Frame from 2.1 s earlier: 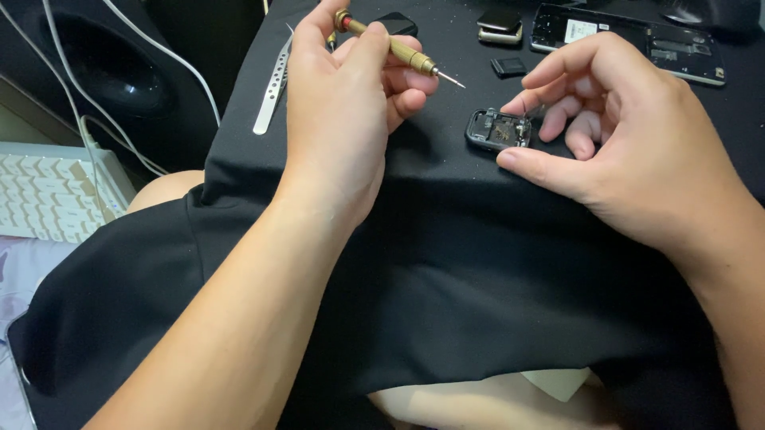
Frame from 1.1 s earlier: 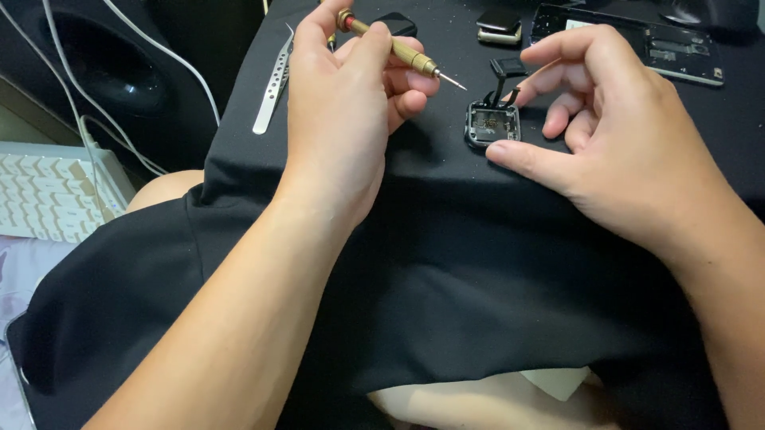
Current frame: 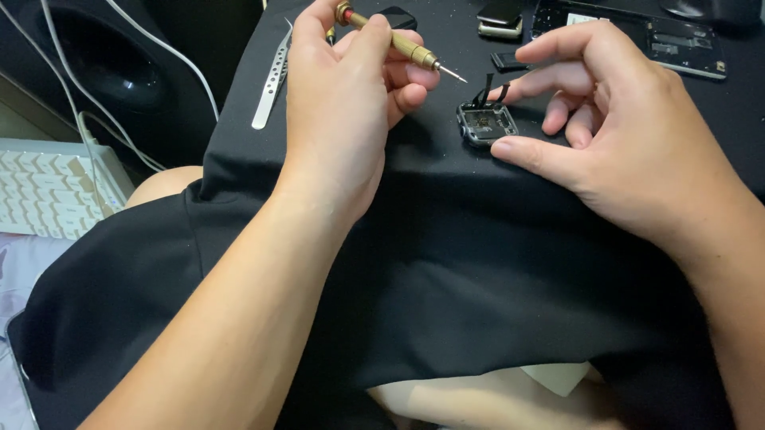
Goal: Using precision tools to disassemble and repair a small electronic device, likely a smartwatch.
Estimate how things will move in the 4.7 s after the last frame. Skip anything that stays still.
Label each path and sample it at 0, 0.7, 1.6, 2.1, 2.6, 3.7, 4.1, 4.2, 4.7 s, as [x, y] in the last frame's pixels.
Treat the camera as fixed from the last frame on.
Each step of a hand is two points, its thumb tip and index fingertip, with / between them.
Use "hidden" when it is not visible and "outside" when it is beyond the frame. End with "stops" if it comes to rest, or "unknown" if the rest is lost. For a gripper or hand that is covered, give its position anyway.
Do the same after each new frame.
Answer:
open smartwatch housing with flex cables: [486, 123] [483, 116] [474, 122] [475, 120] [478, 121] [470, 102] [471, 96] [471, 97] [483, 112]
left hand: [376, 22]/[370, 1] [376, 20]/[372, 12] [378, 24]/outside [376, 23]/outside [376, 23]/outside [376, 23]/outside [376, 24]/outside [376, 24]/outside [376, 25]/outside
right hand: [498, 156]/[525, 67] [501, 126]/[524, 71] [519, 131]/[523, 69] [462, 151]/[497, 109] [487, 147]/[487, 106] [480, 115]/[493, 110] [486, 106]/[497, 109] [488, 105]/[497, 109] [490, 141]/[493, 104]

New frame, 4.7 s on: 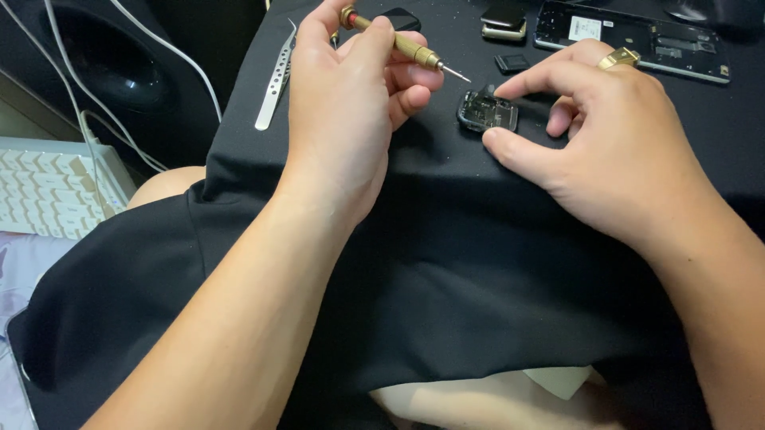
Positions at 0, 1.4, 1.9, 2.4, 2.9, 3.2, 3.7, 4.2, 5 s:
brass precision screwdriver with red collar: [403, 44] [405, 44] [390, 37] [330, 15] [261, 8] [255, 11] [299, 27] [322, 21] [408, 38]
open smartwatch housing with flex cables: [488, 113] [464, 113] [484, 129] [496, 122] [506, 121] [509, 114] [509, 116] [509, 116] [511, 121]
left hand: [382, 26]/outside [384, 22]/[381, 21] [368, 19]/outside [318, 5]/[315, 0] outside outside [271, 13]/outside outside outside/[379, 15]
right hand: [495, 142]/[497, 106] [475, 147]/[450, 95] [479, 168]/[457, 119] [473, 161]/[490, 119] [501, 152]/[504, 102] [509, 147]/[502, 90] [524, 140]/[491, 78] [521, 142]/[488, 78] [516, 150]/[482, 76]

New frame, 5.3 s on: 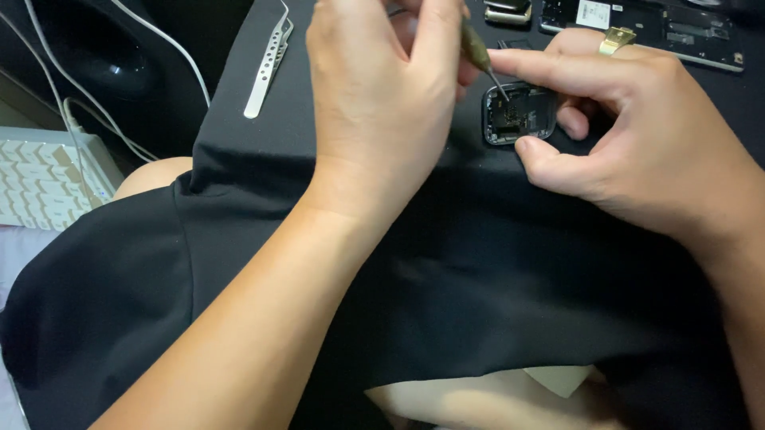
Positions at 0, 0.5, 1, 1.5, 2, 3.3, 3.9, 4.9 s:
brass precision screwdriver with red collar: [471, 41] [499, 63] [504, 69] [508, 72] [528, 61] [546, 50] stops
left hand: outside/[448, 22] [502, 10]/[473, 22] [513, 19]/[471, 33] [521, 19]/[474, 36] [538, 6]/[512, 20] [565, 15]/[551, 21] [564, 23]/[533, 21] [561, 26]/[531, 28]
right hand: [531, 145]/[486, 63] [532, 146]/[482, 67] [531, 147]/[493, 74] [532, 148]/[497, 92] [530, 147]/[570, 135] [528, 149]/[577, 138] [528, 148]/[556, 138] [525, 151]/[588, 137]

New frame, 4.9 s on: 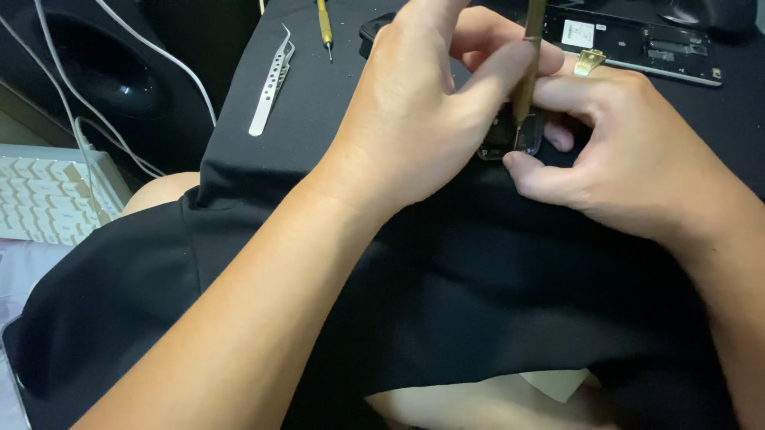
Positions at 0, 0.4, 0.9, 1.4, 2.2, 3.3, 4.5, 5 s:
brass precision screwdriver with red collar: [528, 69] [526, 67] [514, 74] [494, 80] [387, 37] [330, 37] [466, 55] [469, 56]
open smartwatch housing with flex cables: [512, 131] [514, 132] [512, 134] [510, 134] [505, 126] stops
left hand: [538, 53]/[512, 54] [540, 67]/[511, 57] [510, 72]/[503, 53] [501, 59]/[462, 70] [354, 12]/[383, 36] outside [462, 10]/[411, 24] [466, 12]/[423, 40]
right hand: [514, 163]/[572, 150] [517, 160]/[539, 146] [525, 159]/[568, 150] [525, 160]/[529, 143] [525, 156]/[477, 104] [516, 133]/[487, 85] [516, 107]/[526, 100] [515, 106]/[531, 104]

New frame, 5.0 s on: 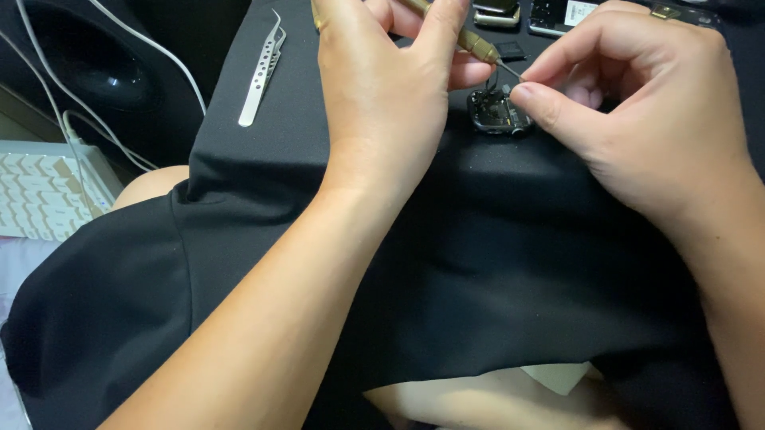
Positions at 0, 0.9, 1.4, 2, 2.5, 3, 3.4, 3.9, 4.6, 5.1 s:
brass precision screwdriver with red collar: [463, 36] [320, 41] [332, 35] [335, 42] [319, 15] [303, 76] [306, 86] [312, 100] stops
open smartwatch housing with flex cables: [500, 111] [499, 111] [500, 110] [501, 110] [501, 108] [504, 110] [515, 106] [531, 104] [519, 96] outside
left hand: outside/[415, 21] outside/[325, 22] outside/[336, 21] outside/[329, 18] outside/[308, 14] [310, 46]/[308, 23] [463, 77]/[434, 27] [498, 75]/[497, 82] [523, 141]/[528, 87] [487, 35]/[479, 12]
right hand: [513, 91]/[530, 88] [489, 142]/[493, 73] [490, 140]/[493, 76] [490, 137]/[493, 76] [492, 137]/[491, 76] [493, 144]/[505, 67] [494, 138]/[548, 47] [508, 126]/[557, 45] [517, 120]/[560, 49] [551, 64]/[578, 5]

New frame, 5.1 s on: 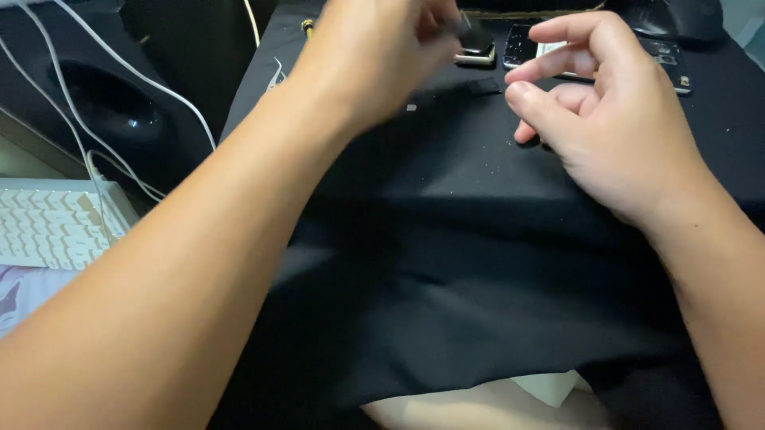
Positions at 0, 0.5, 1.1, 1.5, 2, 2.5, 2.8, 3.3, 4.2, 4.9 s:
open smartwatch housing with flex cables: [452, 27] hidden hidden hidden [449, 70] [531, 111] [541, 135] [531, 135] [532, 137] [541, 156]
small black watch battery: [482, 86] [482, 86] [454, 75] [440, 44] [444, 80] [449, 123] [452, 152] [452, 152] [452, 152] [446, 150]
curved silver tweezers: [277, 76] [277, 76] [277, 76] [277, 76] [277, 76] [277, 76] [271, 83] [320, 70] [411, 140] [411, 122]
opened smartphone with white label: [594, 60] [594, 60] [586, 67] [588, 68] [576, 67] stops
right hand: [514, 96]/[533, 47] [532, 106]/[528, 67] [547, 80]/[558, 44] [553, 77]/[567, 41] [527, 83]/[515, 49] [496, 143]/[494, 107] [563, 164]/[521, 120] [521, 161]/[566, 120] [523, 165]/[547, 117] [517, 123]/[533, 135]

